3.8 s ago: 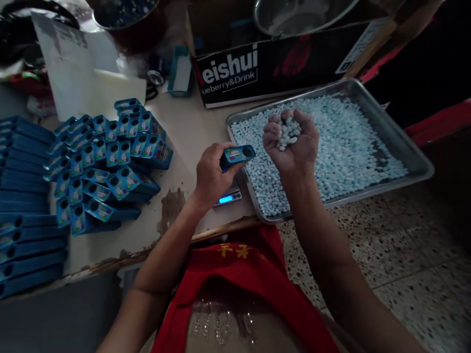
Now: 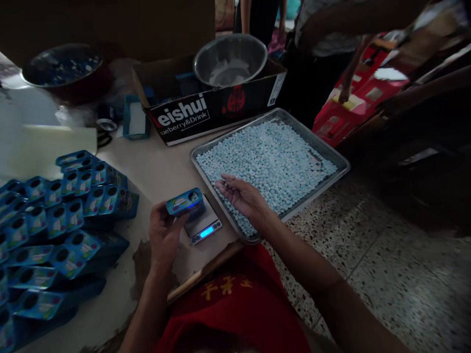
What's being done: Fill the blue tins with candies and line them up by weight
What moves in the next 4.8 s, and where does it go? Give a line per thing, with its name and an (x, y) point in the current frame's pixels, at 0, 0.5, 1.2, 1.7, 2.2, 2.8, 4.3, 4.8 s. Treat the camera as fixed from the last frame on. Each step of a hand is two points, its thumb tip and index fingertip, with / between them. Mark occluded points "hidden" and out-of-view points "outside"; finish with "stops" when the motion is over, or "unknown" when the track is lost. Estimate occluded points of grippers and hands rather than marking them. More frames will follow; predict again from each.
blue candy tin: (185, 205) (189, 216) (189, 216) (189, 216) (189, 216) (189, 216) (193, 214) (197, 213)
left hand: (189, 212)/(172, 205) (160, 223)/(145, 209) (140, 214)/(144, 213) (164, 218)/(167, 219) (169, 217)/(169, 213) (191, 227)/(172, 210) (198, 222)/(180, 205) (149, 241)/(130, 230)
right hand: (222, 182)/(224, 174) (234, 173)/(238, 173) (226, 167)/(227, 173) (233, 195)/(242, 192) (224, 204)/(229, 204) (229, 193)/(227, 191) (217, 175)/(221, 178) (206, 186)/(211, 187)

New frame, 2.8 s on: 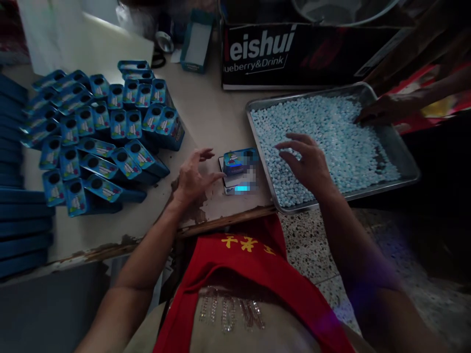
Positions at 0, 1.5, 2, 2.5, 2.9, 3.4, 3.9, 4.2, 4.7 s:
blue candy tin: (240, 161) (239, 158) (241, 160) (241, 160) (241, 160) (243, 156) (242, 150) (238, 149) (229, 147)
left hand: (226, 172)/(212, 150) (239, 169)/(223, 148) (193, 167)/(178, 150) (195, 169)/(186, 152) (218, 170)/(207, 147) (244, 162)/(241, 151) (226, 156)/(238, 144) (237, 156)/(230, 143) (231, 153)/(219, 141)
right hand: (278, 152)/(275, 150) (273, 128)/(272, 135) (265, 132)/(267, 138) (270, 139)/(274, 145) (266, 145)/(267, 144) (278, 141)/(278, 133) (251, 146)/(253, 145) (249, 142)/(253, 144) (251, 136)/(252, 143)

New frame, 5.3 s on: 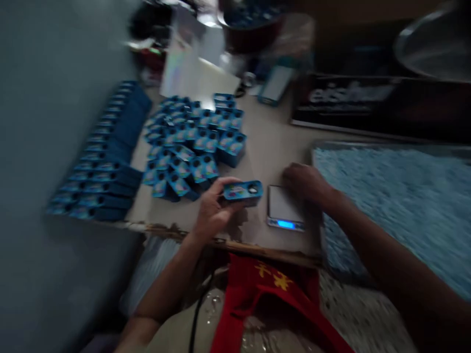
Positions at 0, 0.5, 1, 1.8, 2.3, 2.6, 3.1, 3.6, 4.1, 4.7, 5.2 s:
blue candy tin: (242, 193) (103, 120) (130, 161) hidden hidden hidden hidden hidden hidden hidden hidden
blue candy tin: (209, 169) (209, 169) (209, 169) (282, 186) (304, 196) (304, 196) (304, 196) (307, 194) (371, 189) (347, 185) (301, 188)
handful of pale blue candies: hidden hidden hidden hidden hidden hidden (442, 207) (396, 207) (445, 186) (428, 194) (399, 191)
left hand: (249, 206)/(240, 186) (114, 117)/(100, 106) (137, 161)/(140, 154) (138, 155)/(141, 158) unknown

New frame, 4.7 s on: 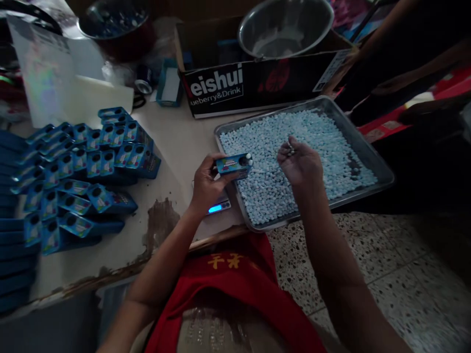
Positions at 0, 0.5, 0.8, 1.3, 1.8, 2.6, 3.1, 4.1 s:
blue candy tin: (233, 166) (205, 182) (206, 186) stops
handful of pale blue candies: (288, 150) (268, 156) (255, 160) (229, 168) (227, 168) (234, 166) hidden hidden
left hand: (242, 173)/(228, 161) (212, 189)/(199, 178) (214, 195)/(201, 181) (164, 200)/(156, 195) (162, 204)/(154, 196) (185, 204)/(174, 190) (194, 200)/(187, 187) (190, 203)/(182, 189)
right hand: (287, 140)/(292, 140) (278, 175)/(277, 175) (261, 179)/(259, 180) (225, 177)/(220, 179) (224, 176)/(216, 180) (227, 174)/(222, 177) (220, 177)/(206, 182) (239, 173)/(231, 164)

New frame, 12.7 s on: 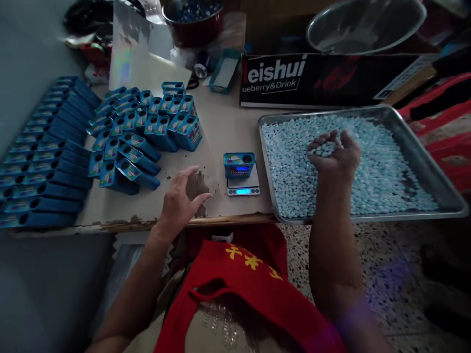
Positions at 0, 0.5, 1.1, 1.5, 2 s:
handful of pale blue candies: (325, 149) (326, 148) (268, 138) (252, 140) (307, 159)
left hand: (208, 192)/(199, 168) (231, 177)/(219, 151) (225, 178)/(214, 156) (218, 179)/(212, 164) (231, 210)/(234, 207)
right hand: (344, 130)/(336, 134) (335, 134)/(335, 139) (271, 110)/(264, 126) (251, 119)/(250, 133) (321, 142)/(321, 144)

